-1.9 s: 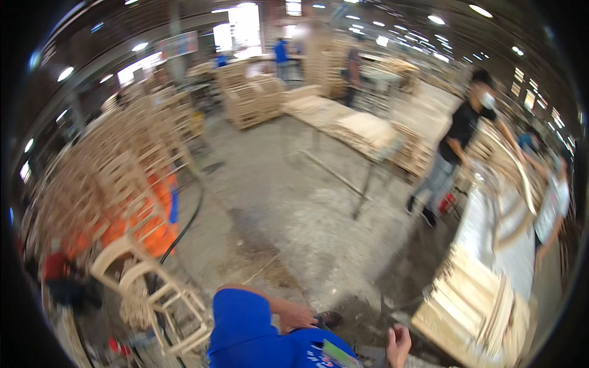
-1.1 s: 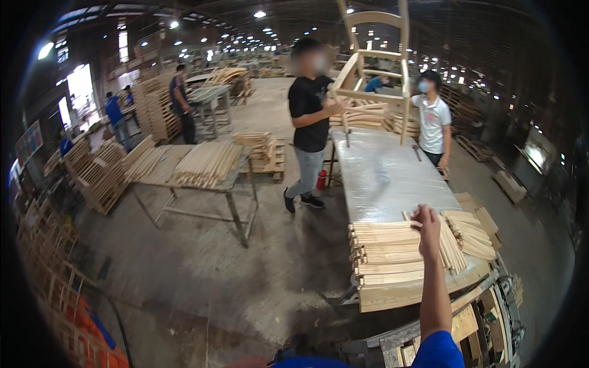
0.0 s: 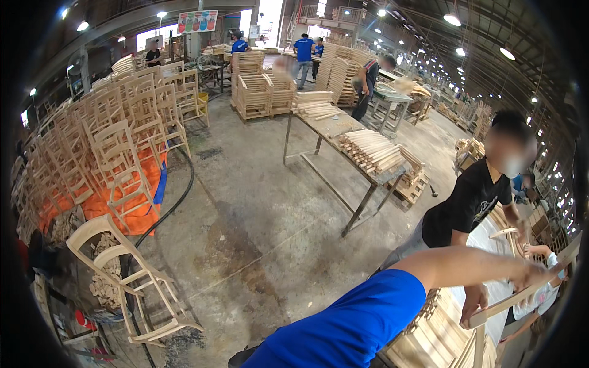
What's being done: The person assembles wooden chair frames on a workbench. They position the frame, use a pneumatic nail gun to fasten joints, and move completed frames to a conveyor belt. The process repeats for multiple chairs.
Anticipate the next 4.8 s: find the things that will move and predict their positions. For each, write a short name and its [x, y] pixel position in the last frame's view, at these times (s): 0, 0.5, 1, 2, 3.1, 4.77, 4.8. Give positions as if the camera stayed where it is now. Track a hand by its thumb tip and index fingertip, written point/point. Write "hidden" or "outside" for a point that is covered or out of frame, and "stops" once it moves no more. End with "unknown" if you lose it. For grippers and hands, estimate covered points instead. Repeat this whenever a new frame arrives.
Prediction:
wooden chair frame: [520, 302] hidden hidden hidden hidden outside outside

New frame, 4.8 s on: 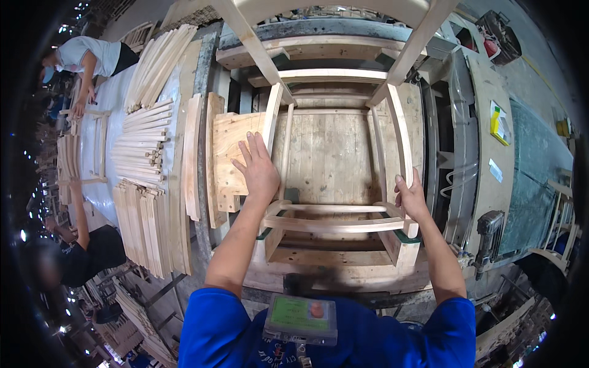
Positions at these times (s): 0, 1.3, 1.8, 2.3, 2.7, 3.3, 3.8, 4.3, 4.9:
wooden chair frame: [333, 129] [335, 125] [340, 123] [334, 128] [338, 124] [338, 127] [337, 123] [340, 116] [333, 123]
left hand: [266, 163]/[254, 135] [272, 131]/[257, 105] [274, 130]/[260, 101] [270, 129]/[252, 103] [273, 124]/[256, 100] [272, 125]/[255, 100] [267, 135]/[246, 111] [269, 136]/[247, 111] [266, 136]/[242, 115]
right hand: [396, 176]/[402, 166] [411, 177]/[395, 183] [412, 166]/[399, 182] [438, 170]/[418, 169] [423, 179]/[407, 176] [414, 181]/[396, 185] [414, 169]/[404, 163] [473, 267]/[474, 271] [403, 173]/[408, 161]

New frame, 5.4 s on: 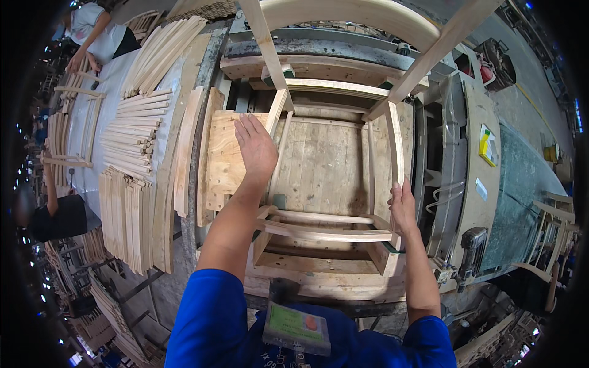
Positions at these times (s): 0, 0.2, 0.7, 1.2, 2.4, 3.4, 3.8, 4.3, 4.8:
wooden chair frame: [333, 138] [332, 138] [336, 133] [331, 139] [335, 134] [340, 138] [321, 148] stops
black rubber mallet: [287, 290] [287, 290] [325, 303] [305, 289] [427, 246] [311, 281] stops
pneumatic nail gun: [472, 250] [472, 250] [472, 250] [472, 250] [472, 250] [472, 245] [486, 245] [396, 213] [391, 213]
left hand: [266, 140]/[248, 115] [265, 140]/[247, 114] [275, 136]/[259, 116] [327, 221]/[325, 220] [328, 212]/[323, 203] [341, 224]/[339, 214] [410, 267]/[410, 256] [408, 225]/[420, 229] [399, 220]/[419, 226]
right hand: [396, 183]/[396, 178] [396, 183]/[397, 177] [326, 305]/[328, 295] [334, 313]/[340, 308] [408, 280]/[399, 281] [464, 250]/[482, 239] [493, 238]/[489, 249] [376, 194]/[382, 210] [368, 201]/[377, 216]

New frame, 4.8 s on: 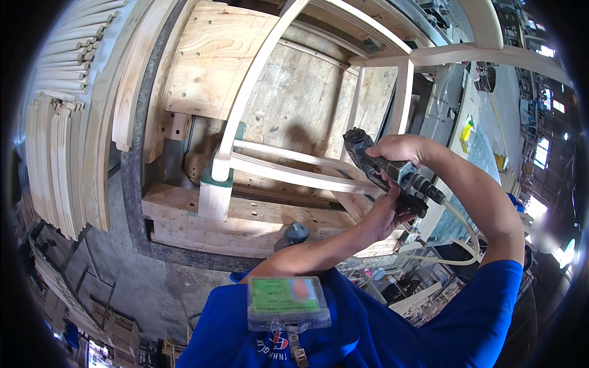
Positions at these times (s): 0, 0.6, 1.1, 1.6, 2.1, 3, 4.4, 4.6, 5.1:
pneumatic nail gun: [387, 170] [400, 162] [401, 198] [416, 220] [409, 183] [395, 164] [384, 169] stops
left hand: [396, 179]/[411, 190] [406, 182]/[413, 187] [402, 222]/[403, 213] [409, 232]/[407, 232] [409, 195]/[407, 200] [401, 174]/[405, 190] [396, 183]/[407, 190] stops
right hand: [369, 153]/[374, 170] [394, 151]/[392, 168] [412, 201]/[397, 202] [433, 231]/[418, 227] [427, 166]/[411, 182] [397, 143]/[389, 161] [374, 146]/[377, 165] [370, 150]/[373, 168] [373, 155]/[378, 171]

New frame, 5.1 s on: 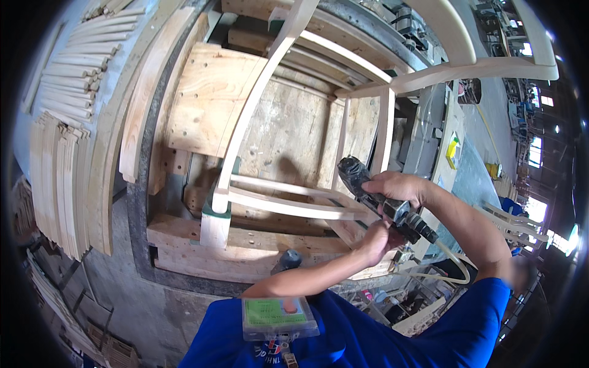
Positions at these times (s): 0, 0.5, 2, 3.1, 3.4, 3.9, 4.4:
pneumatic nail gun: [379, 198] [377, 116] [334, 67] [320, 123] [295, 199] [275, 193] [277, 195]
left hand: [386, 207]/[400, 215] [339, 98]/[343, 103] [293, 79]/[318, 70] [287, 127]/[314, 125] [281, 201]/[288, 191] [262, 187]/[267, 184] [259, 191]/[264, 187]
right hand: [364, 184]/[370, 200] [363, 134]/[366, 113] [339, 94]/[321, 71] [340, 142]/[347, 113] [318, 166]/[296, 185] [295, 163]/[278, 178] [295, 166]/[278, 181]

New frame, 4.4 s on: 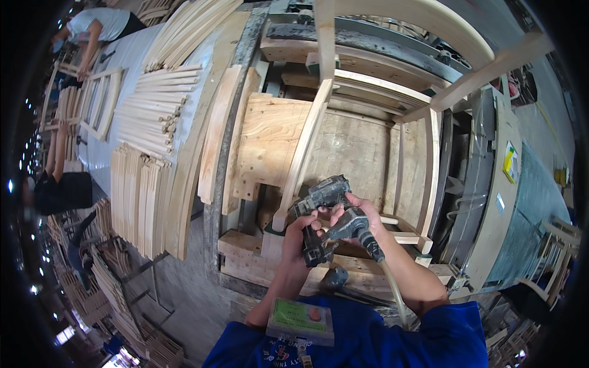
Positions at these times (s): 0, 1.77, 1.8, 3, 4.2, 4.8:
pneumatic nail gun: [329, 219] [336, 137] [336, 137] [380, 149] [324, 185] [380, 188]
left hand: [312, 215]/[317, 211] [316, 116]/[304, 102] [316, 116]/[305, 102] [316, 117]/[304, 104] [320, 114]/[307, 102] [320, 115]/[311, 100]
right hand: [347, 193]/[330, 207] [332, 126]/[328, 134] [332, 126]/[327, 134] [386, 138]/[376, 144] [316, 177]/[324, 175] [371, 196]/[370, 195]

